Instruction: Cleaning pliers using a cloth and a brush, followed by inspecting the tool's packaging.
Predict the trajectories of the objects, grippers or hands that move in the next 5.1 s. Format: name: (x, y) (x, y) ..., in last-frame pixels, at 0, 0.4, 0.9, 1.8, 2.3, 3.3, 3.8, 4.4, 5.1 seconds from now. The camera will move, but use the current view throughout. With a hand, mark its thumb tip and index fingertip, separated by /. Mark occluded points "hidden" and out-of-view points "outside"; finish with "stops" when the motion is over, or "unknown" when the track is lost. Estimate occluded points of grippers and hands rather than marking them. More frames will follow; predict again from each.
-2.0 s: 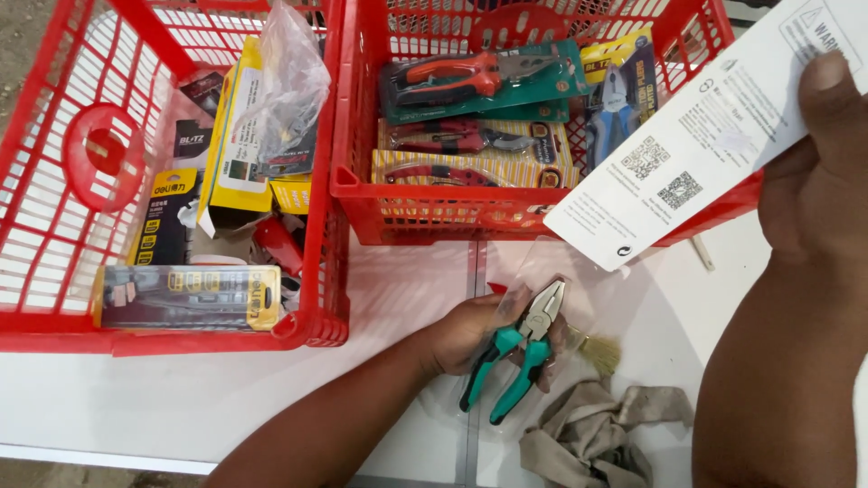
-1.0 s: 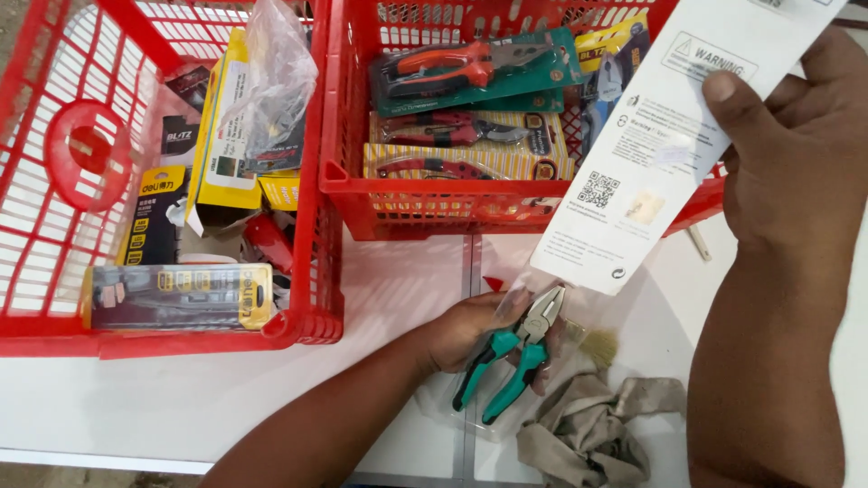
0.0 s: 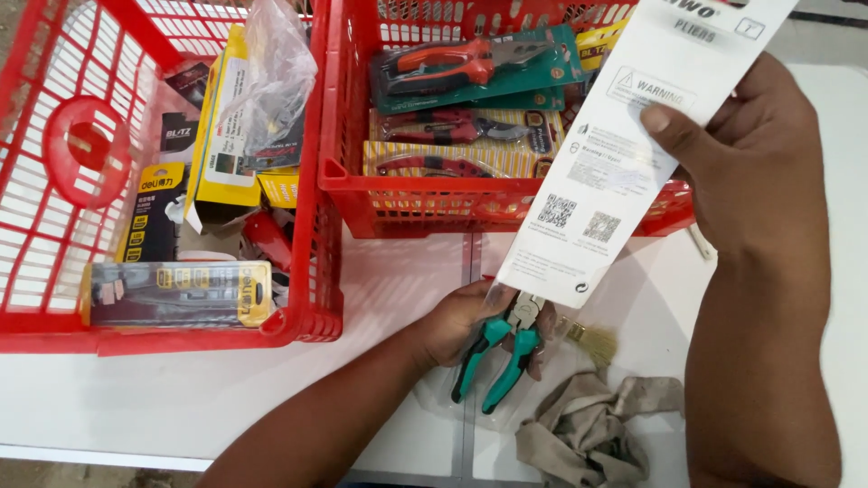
white AIWO pliers backing card: (624, 136) (613, 185) (593, 203) (556, 247) (549, 230) (539, 270) (531, 285) (530, 276) (647, 197)
teal-handled pliers in clear blister: (503, 344) (504, 350) (495, 357) (485, 374) (474, 372) (457, 388) (452, 399) (450, 392) (467, 266)
left hand: (510, 290)/(554, 308) (528, 311)/(558, 314) (519, 306)/(540, 293) (513, 298)/(523, 283) (500, 285)/(516, 275) (508, 296)/(520, 285) (505, 301)/(519, 286) (503, 293)/(520, 286) (495, 267)/(496, 215)
right hand: (651, 110)/(679, 57) (672, 136)/(688, 84) (695, 107)/(712, 81) (652, 189)/(672, 159) (621, 153)/(641, 118) (613, 218)/(600, 199) (602, 235)/(581, 225) (571, 259)/(557, 223) (725, 202)/(702, 155)

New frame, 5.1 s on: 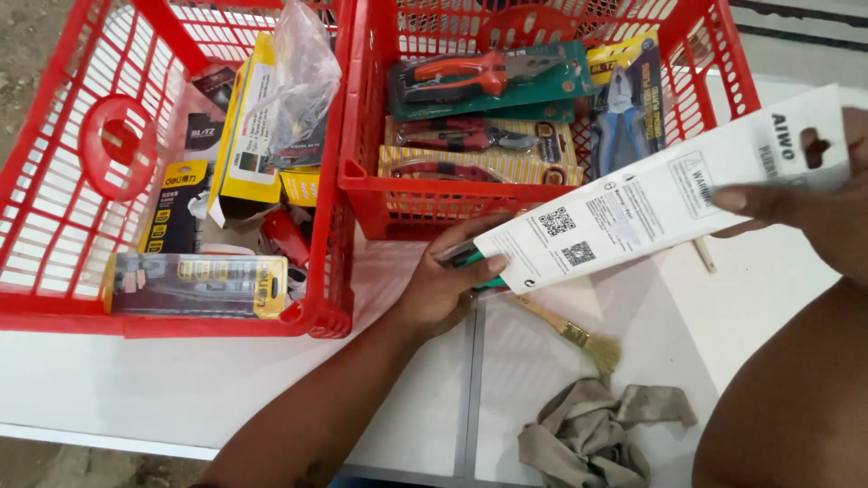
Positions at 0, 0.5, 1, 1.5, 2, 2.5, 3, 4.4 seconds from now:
white AIWO pliers backing card: (651, 203) (632, 211) (577, 225) (591, 220) (578, 224) (584, 238) (579, 235) (532, 268)
left hand: (503, 267)/(504, 217) (500, 258)/(502, 210) (503, 264)/(503, 211) (476, 236)/(502, 212) (466, 227)/(498, 211) (483, 243)/(494, 222) (489, 247)/(498, 215) (504, 255)/(557, 284)
right hand: (727, 211)/(706, 165) (687, 209)/(696, 171) (616, 221)/(640, 164) (627, 208)/(666, 163) (652, 202)/(668, 146) (700, 213)/(681, 180) (678, 201)/(656, 176) (608, 477)/(551, 417)

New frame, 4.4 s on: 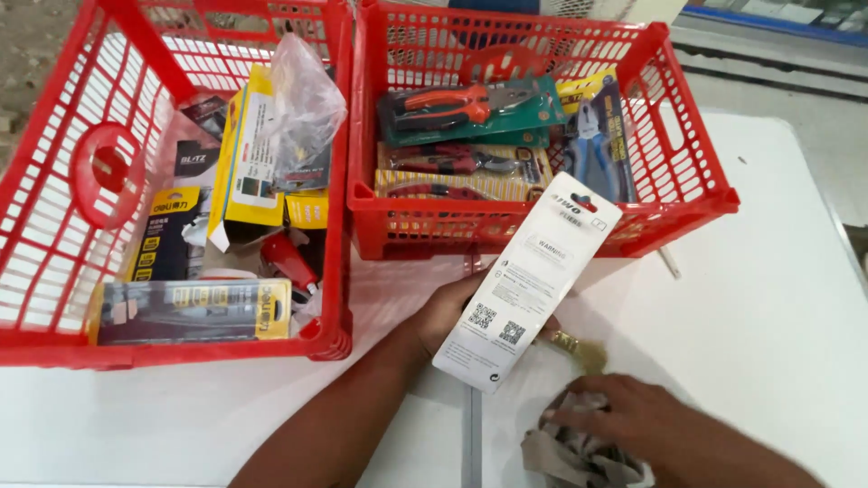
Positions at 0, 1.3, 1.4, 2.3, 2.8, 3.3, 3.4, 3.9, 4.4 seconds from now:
white AIWO pliers backing card: (528, 281) (527, 311) (542, 285) (526, 293) (518, 289) (517, 286) (515, 287) (544, 305) (567, 318)
grey-beige cloth: (583, 441) (538, 284) (539, 336) (642, 245) (645, 248) (624, 246) (617, 253) (646, 276) (639, 281)
left hand: (501, 269)/(552, 294) (489, 298)/(502, 290) (511, 286)/(530, 272) (507, 283)/(525, 271) (497, 286)/(514, 276) (496, 273)/(522, 286) (495, 271)/(518, 278) (501, 278)/(531, 295) (572, 321)/(554, 305)
right hand: (608, 476)/(552, 422) (525, 308)/(523, 295) (473, 395)/(468, 394) (644, 252)/(653, 239) (645, 257)/(661, 247) (637, 255)/(630, 241) (621, 264)/(622, 247) (590, 286)/(637, 252) (576, 275)/(615, 245)

